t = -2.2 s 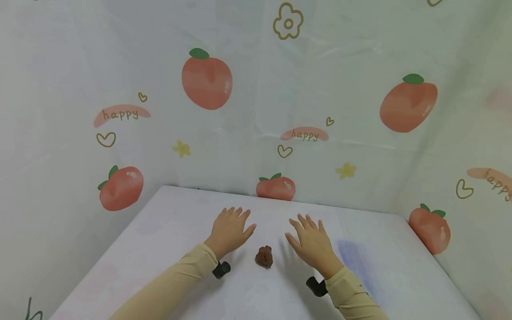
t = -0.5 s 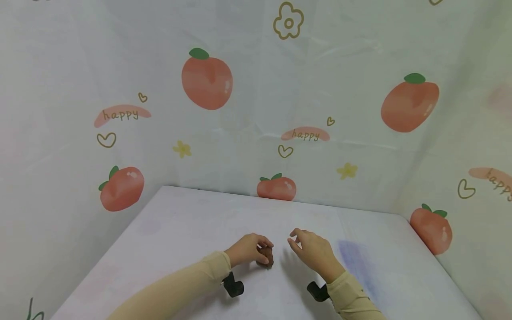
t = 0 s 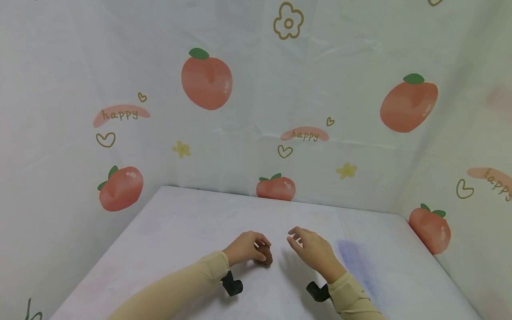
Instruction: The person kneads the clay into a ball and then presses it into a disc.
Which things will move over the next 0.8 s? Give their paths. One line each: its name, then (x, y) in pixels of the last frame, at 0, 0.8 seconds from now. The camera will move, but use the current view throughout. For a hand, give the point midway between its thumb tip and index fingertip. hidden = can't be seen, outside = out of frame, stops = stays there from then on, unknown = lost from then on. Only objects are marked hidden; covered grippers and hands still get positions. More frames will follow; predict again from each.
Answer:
brown lump of clay: (265, 256) (278, 237)
left hand: (266, 256) (281, 235)
right hand: (286, 239) (279, 222)

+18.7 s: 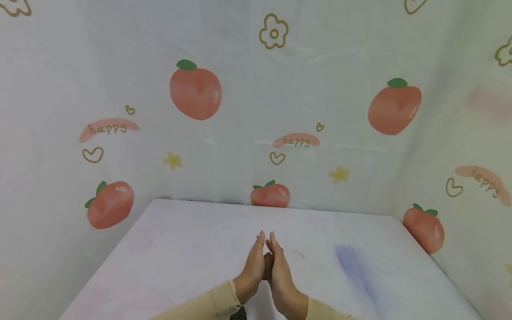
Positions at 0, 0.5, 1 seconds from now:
left hand: (261, 234) (276, 246) (267, 241)
right hand: (271, 235) (280, 227) (279, 224)

